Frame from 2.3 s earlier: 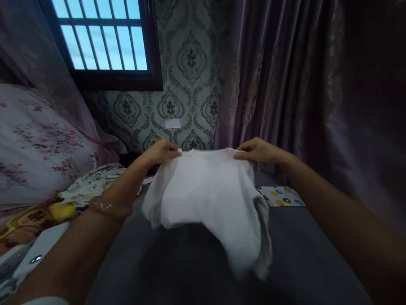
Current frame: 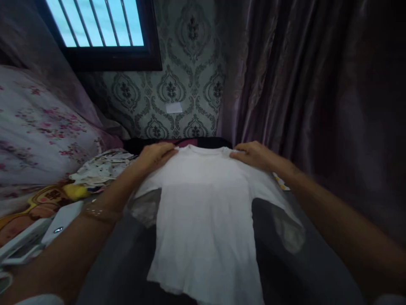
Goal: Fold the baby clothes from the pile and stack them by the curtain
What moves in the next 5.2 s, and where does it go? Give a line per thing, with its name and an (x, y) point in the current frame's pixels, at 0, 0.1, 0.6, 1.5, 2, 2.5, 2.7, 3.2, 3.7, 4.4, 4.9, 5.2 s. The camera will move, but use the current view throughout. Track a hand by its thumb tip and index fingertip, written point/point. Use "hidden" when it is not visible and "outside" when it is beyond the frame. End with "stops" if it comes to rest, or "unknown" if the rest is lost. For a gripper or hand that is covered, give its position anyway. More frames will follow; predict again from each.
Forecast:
white long-sleeved baby shirt: (206, 216) (207, 219) (206, 220) (203, 210) (204, 205) stops
left hand: (177, 153)/(173, 154) (180, 163)/(178, 163) (187, 177)/(187, 180) (188, 174)/(187, 174) (223, 178)/(225, 178) (224, 181)/(225, 178) (222, 182)/(224, 177) (229, 185)/(226, 178) (230, 186)/(226, 178) (231, 185)/(226, 178) (228, 184)/(226, 178) (226, 184)/(226, 178)
right hand: (232, 155)/(232, 154) (228, 163)/(229, 163) (220, 180)/(224, 180) (218, 175)/(220, 176) (231, 171)/(232, 182) unknown

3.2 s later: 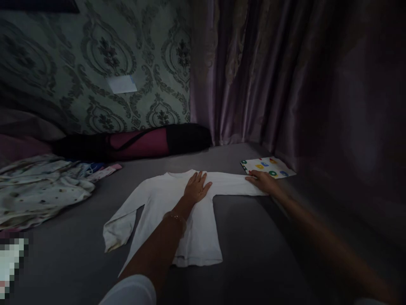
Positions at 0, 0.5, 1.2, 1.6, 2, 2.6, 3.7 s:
left hand: (210, 184)/(206, 174) (211, 185)/(206, 175) (212, 184)/(206, 175) (209, 184)/(206, 175) (206, 183)/(206, 174) (207, 183)/(205, 174) (124, 191)/(126, 187)
right hand: (247, 177)/(248, 177) (255, 183)/(257, 183) (261, 186)/(262, 187) (215, 181)/(213, 175) (209, 184)/(211, 176) (237, 191)/(241, 182) (229, 179)/(231, 174)

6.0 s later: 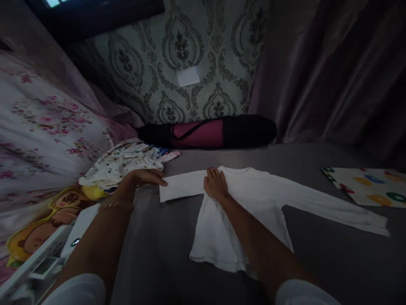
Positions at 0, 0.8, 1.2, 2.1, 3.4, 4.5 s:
left hand: (167, 185)/(164, 183) (159, 181)/(157, 184) (158, 183)/(157, 184) (159, 193)/(156, 193) (194, 247)/(194, 233) (185, 250)/(196, 244)
right hand: (207, 178)/(208, 169) (203, 179)/(204, 172) (201, 183)/(202, 173) (234, 179)/(230, 173) (305, 292)/(292, 273) outside/(309, 299)

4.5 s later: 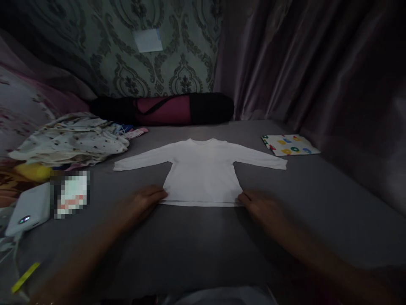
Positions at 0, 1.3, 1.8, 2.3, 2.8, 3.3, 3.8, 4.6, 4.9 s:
right hand: (251, 205)/(241, 205) (237, 192)/(235, 200) (216, 170)/(222, 160) (168, 210)/(170, 206) (170, 209)/(171, 208) (208, 164)/(212, 155) (212, 188)/(208, 175) (213, 148)/(215, 141) (214, 149)/(215, 142)

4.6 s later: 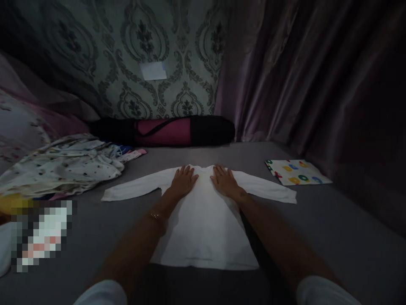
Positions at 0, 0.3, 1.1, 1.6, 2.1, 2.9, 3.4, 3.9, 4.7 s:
left hand: (196, 176)/(194, 169) (196, 177)/(193, 169) (232, 181)/(229, 171) (235, 183)/(230, 171) (238, 187)/(229, 172) unknown
right hand: (213, 176)/(214, 167) (213, 176)/(215, 167) (285, 183)/(281, 183) (288, 180)/(289, 182) (292, 182)/(294, 181) (220, 156)/(221, 157) (204, 157)/(203, 157) (232, 161)/(228, 160) (214, 173)/(222, 167)

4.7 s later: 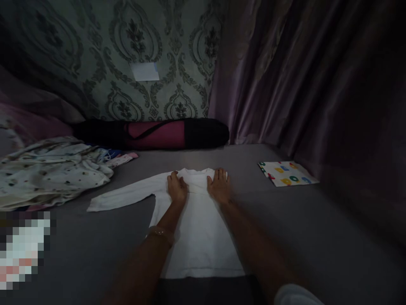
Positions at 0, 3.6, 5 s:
left hand: (180, 179)/(179, 173) (137, 155)/(136, 157) (173, 181)/(176, 173)
right hand: (209, 177)/(218, 170) (181, 168)/(177, 169) unknown

